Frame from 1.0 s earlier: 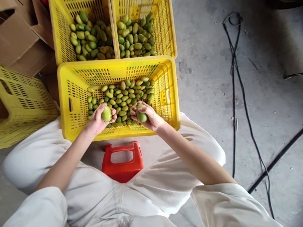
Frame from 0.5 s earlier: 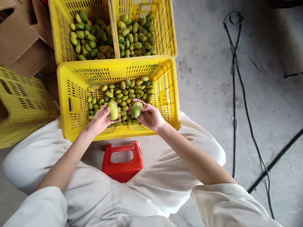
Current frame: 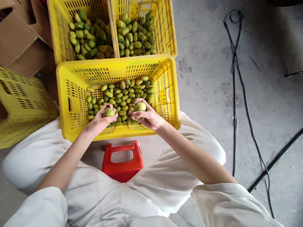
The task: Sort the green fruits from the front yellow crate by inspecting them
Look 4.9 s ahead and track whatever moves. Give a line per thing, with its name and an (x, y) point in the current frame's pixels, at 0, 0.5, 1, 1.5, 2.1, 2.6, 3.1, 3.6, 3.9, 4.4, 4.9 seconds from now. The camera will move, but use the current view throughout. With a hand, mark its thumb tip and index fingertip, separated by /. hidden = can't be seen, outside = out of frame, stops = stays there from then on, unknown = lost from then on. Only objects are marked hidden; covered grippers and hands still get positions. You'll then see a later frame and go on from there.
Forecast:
light green mango: (109, 114) (109, 114) (109, 117) (113, 112) (114, 113) (109, 119) (116, 117) (107, 120) (109, 122) (104, 141) (93, 133)
green mango: (140, 110) (136, 106) (138, 111) (133, 108) (133, 110) (137, 112) (131, 112) (135, 115) (129, 118) (135, 131) (140, 129)
left hand: (116, 119)/(110, 109) (116, 118)/(112, 110) (117, 119)/(110, 112) (110, 109)/(115, 104) (116, 113)/(115, 108) (112, 111)/(112, 113) (115, 112)/(117, 108) (116, 119)/(111, 114) (107, 122)/(113, 114) (105, 147)/(100, 134) (91, 125)/(93, 123)
right hand: (132, 116)/(137, 103) (133, 107)/(136, 101) (131, 113)/(134, 104) (135, 102)/(132, 102) (134, 106)/(132, 104) (135, 100)/(133, 107) (131, 114)/(130, 104) (126, 116)/(132, 108) (131, 121)/(126, 109) (138, 133)/(141, 123) (138, 121)/(140, 120)

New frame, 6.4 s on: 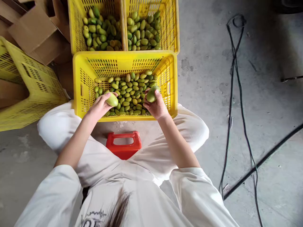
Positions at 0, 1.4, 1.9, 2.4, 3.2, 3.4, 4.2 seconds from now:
green mango: (152, 95) (146, 102) (146, 101) (139, 100) (141, 104) (140, 105) (143, 103)
left hand: (112, 92)/(113, 96) (111, 91)/(110, 95) (115, 96)/(114, 93) (116, 96)/(115, 92) (120, 101)/(117, 100) (118, 96)/(117, 97) (116, 98)/(115, 98)
right hand: (153, 87)/(147, 92) (144, 94)/(144, 94) (142, 96)/(144, 94) (140, 99)/(138, 92) (138, 101)/(136, 97) (139, 98)/(139, 99) (142, 95)/(140, 101)

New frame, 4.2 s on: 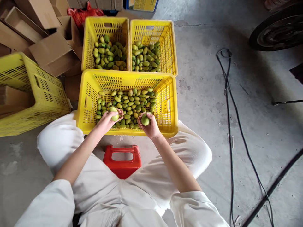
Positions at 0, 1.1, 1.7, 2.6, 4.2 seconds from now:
light green mango: (114, 114) (113, 116) (117, 116) (115, 118) (109, 119)
left hand: (119, 113)/(119, 112) (118, 110)/(116, 110) (125, 117)/(121, 113) (122, 112)/(118, 112) (112, 112)/(110, 113)
right hand: (145, 112)/(142, 117) (148, 110)/(143, 113) (145, 110)/(142, 110) (146, 114)/(145, 116) (131, 117)/(132, 119)

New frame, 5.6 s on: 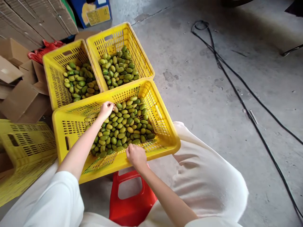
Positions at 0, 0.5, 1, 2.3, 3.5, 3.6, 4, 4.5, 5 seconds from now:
pale green mango: hidden hidden hidden hidden (84, 148) (84, 148) (93, 145) (89, 149) (91, 156)
dark green mango: hidden hidden hidden hidden (129, 135) (131, 134) (135, 136) (136, 134) (140, 141)
left hand: (112, 106)/(114, 106) (121, 110)/(125, 108) (111, 132)/(113, 130) (104, 151)/(102, 149) (91, 149)/(89, 141) (91, 147)/(91, 139) (92, 145)/(93, 138) (88, 145)/(92, 140) (97, 151)/(97, 147)

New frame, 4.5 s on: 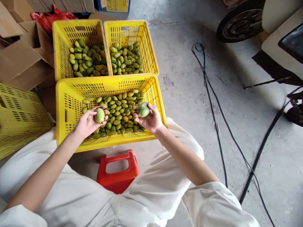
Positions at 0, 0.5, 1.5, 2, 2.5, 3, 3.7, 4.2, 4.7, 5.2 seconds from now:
pale green mango: (99, 115) (102, 121) (101, 116) (101, 120) (107, 118) (100, 116) (100, 116) (93, 118) (101, 120) (96, 117)
dark green mango: (143, 110) (146, 115) (143, 113) (141, 116) (137, 111) (136, 110) (144, 116) (141, 115) (135, 112) (141, 115)
left hand: (100, 112)/(103, 109) (108, 117)/(107, 115) (101, 110)/(104, 110) (109, 118)/(106, 117) (105, 114)/(109, 111) (104, 109)/(103, 112) (100, 108)/(103, 111) (100, 105)/(97, 113) (109, 118)/(106, 116) (100, 107)/(99, 110)
right hand: (144, 100)/(139, 105) (142, 107)/(143, 106) (142, 102)/(138, 106) (136, 110)/(139, 108) (138, 106)/(134, 105) (134, 107)/(134, 106) (142, 103)/(141, 107) (135, 110)/(139, 108) (137, 106)/(136, 105) (137, 107)/(137, 107)

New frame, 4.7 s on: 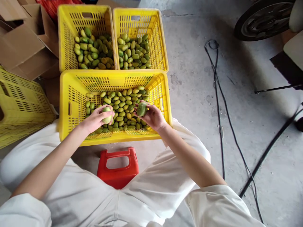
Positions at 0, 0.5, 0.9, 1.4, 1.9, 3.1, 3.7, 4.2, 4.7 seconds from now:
pale green mango: (107, 115) (101, 112) (102, 111) (108, 112) (108, 114) (109, 113) (103, 115) (106, 116) (108, 118)
dark green mango: (142, 110) (147, 113) (141, 109) (142, 110) (142, 115) (138, 113) (146, 115) (147, 116) (148, 113)
left hand: (115, 114)/(111, 111) (105, 102)/(104, 105) (111, 109)/(106, 108) (109, 105)/(114, 107) (116, 116)/(113, 111) (110, 107)/(113, 106) (114, 111)/(109, 112) (116, 118)/(111, 113) (114, 105)/(114, 117)
right hand: (145, 103)/(143, 102) (145, 104)/(144, 104) (143, 104)/(141, 102) (144, 104)/(140, 101) (139, 113)/(138, 108) (140, 109)/(138, 104) (141, 106)/(143, 108) (142, 108)/(140, 108) (148, 103)/(143, 106)

